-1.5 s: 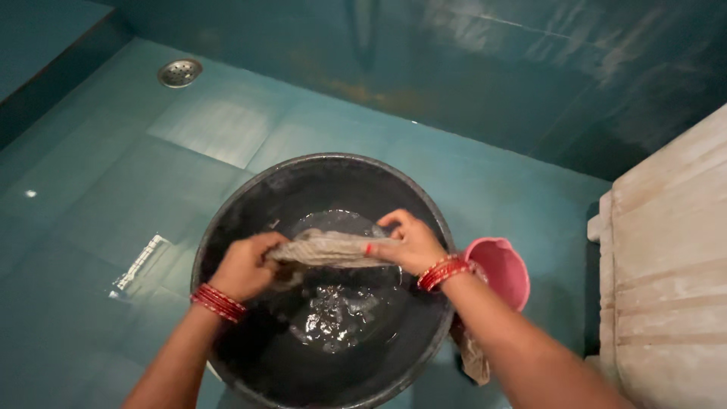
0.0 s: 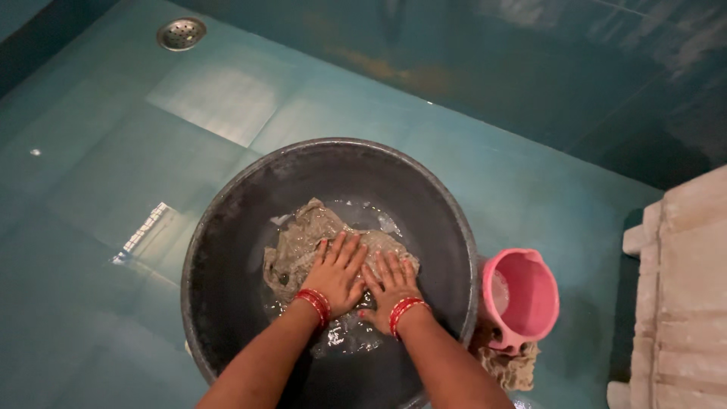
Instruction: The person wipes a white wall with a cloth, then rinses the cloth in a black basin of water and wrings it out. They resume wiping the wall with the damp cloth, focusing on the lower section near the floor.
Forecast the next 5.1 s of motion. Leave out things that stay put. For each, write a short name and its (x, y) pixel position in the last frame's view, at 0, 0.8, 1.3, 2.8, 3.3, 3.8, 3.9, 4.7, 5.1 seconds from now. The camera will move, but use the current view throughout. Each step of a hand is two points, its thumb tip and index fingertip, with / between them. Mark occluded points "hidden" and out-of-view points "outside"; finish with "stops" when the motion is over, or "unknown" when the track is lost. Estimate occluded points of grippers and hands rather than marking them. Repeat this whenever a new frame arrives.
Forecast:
grey striped cloth: (324, 248) (344, 322) (332, 311) (371, 289) (384, 273) (384, 286) (377, 281) (388, 264) (396, 268)
left hand: (359, 284)/(361, 247) (332, 344)/(346, 324) (296, 294)/(292, 283) (356, 289)/(371, 277) (364, 300)/(373, 235) (391, 323)/(407, 275) (389, 313)/(399, 269) (415, 307)/(418, 290) (421, 320)/(420, 297)
right hand: (359, 313)/(365, 264) (379, 357)/(377, 344) (413, 290)/(395, 268) (363, 327)/(382, 267) (398, 291)/(405, 247) (390, 298)/(378, 273) (376, 302)/(371, 272) (362, 264)/(380, 279) (380, 270)/(392, 271)

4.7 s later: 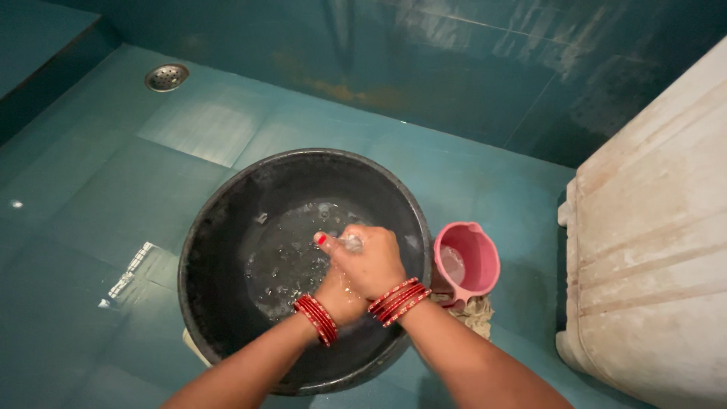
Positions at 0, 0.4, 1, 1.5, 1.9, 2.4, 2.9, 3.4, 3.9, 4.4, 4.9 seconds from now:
grey striped cloth: (350, 244) (356, 246) (378, 262) (426, 270) (452, 267) (515, 260) (552, 305) (718, 370) outside hidden hidden
left hand: (380, 281)/(382, 267) (384, 289)/(382, 271) (390, 290)/(390, 263) (417, 288)/(416, 259) (450, 291)/(433, 251) (419, 264)/(415, 265) (419, 244)/(410, 244) (646, 293)/(635, 295) outside unknown
right hand: (322, 242)/(341, 255) (340, 247)/(351, 248) (360, 267)/(366, 252) (433, 278)/(425, 251) (485, 277)/(494, 266) (606, 270)/(631, 265) (687, 320)/(699, 306) outside outside unknown

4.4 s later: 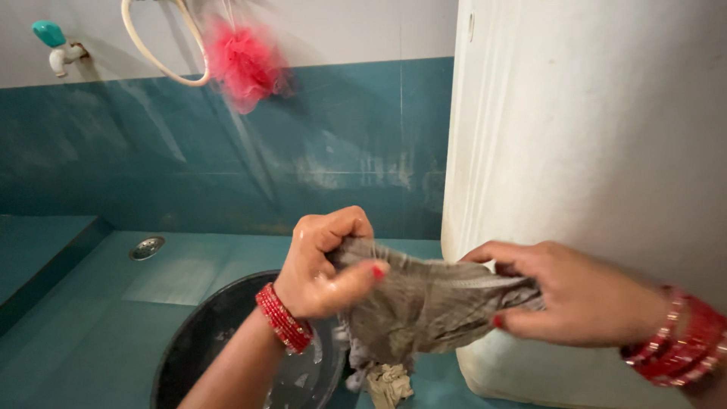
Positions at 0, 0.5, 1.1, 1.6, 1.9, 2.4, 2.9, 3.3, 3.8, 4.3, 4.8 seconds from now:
grey striped cloth: (426, 304) (557, 270) (648, 232) outside outside outside outside outside outside (685, 234) (685, 253)
left hand: (373, 262)/(360, 250) (409, 217)/(407, 195) (508, 161)/(483, 163) (625, 171)/(631, 106) (663, 185)/(651, 93) outside outside outside outside (603, 252)/(569, 202) (622, 271)/(586, 214)
right hand: (481, 320)/(445, 285) (676, 258)/(682, 194) outside outside (722, 171)/outside outside outside outside outside (647, 250)/(677, 200) (655, 271)/(678, 225)

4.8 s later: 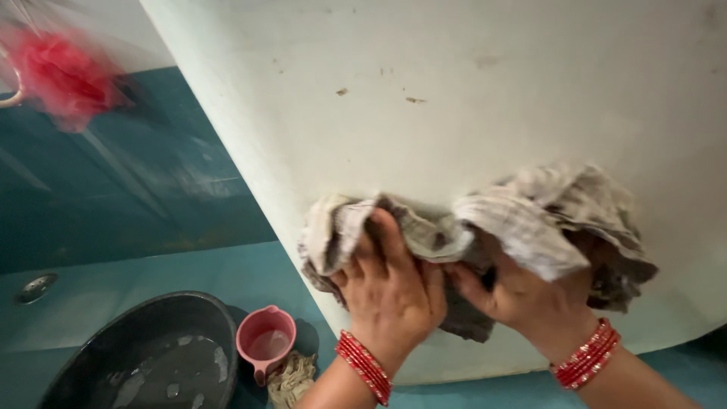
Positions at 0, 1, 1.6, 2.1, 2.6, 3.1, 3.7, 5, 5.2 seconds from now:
grey striped cloth: (477, 239) (441, 281) (417, 308) (447, 302) (499, 312) (497, 316) (428, 338) (478, 349) (485, 341)
left hand: (435, 261)/(380, 211) (393, 291)/(351, 257) (376, 320)/(332, 295) (409, 312)/(357, 289) (465, 329)/(439, 294) (457, 331)/(445, 302) (391, 348)/(354, 322) (447, 375)/(423, 341) (457, 358)/(447, 328)
right hand: (452, 262)/(467, 210) (416, 298)/(423, 260) (422, 330)/(409, 302) (433, 320)/(441, 279) (486, 323)/(498, 293) (481, 327)/(483, 294) (439, 358)/(422, 343) (520, 322)/(495, 320) (537, 363)/(514, 343)

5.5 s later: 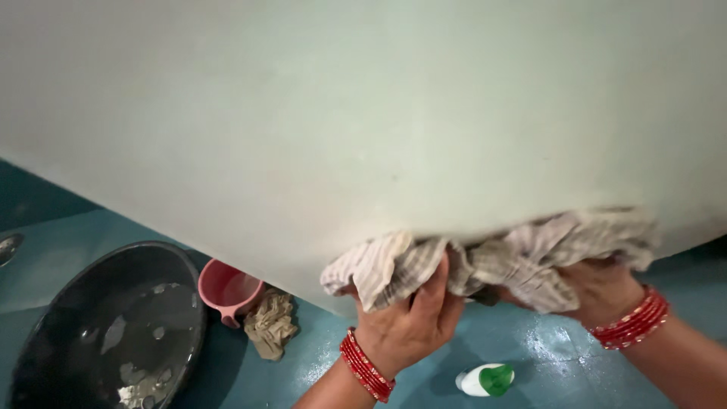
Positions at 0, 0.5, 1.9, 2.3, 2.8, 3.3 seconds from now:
grey striped cloth: (488, 264) (529, 244) (669, 227) (660, 217) outside outside
left hand: (452, 287)/(443, 250) (479, 279)/(487, 246) (602, 283)/(651, 248) (617, 277)/(662, 245) outside outside
right hand: (537, 284)/(518, 259) (541, 250)/(527, 217) (620, 239)/(625, 192) (608, 248)/(624, 197) outside outside

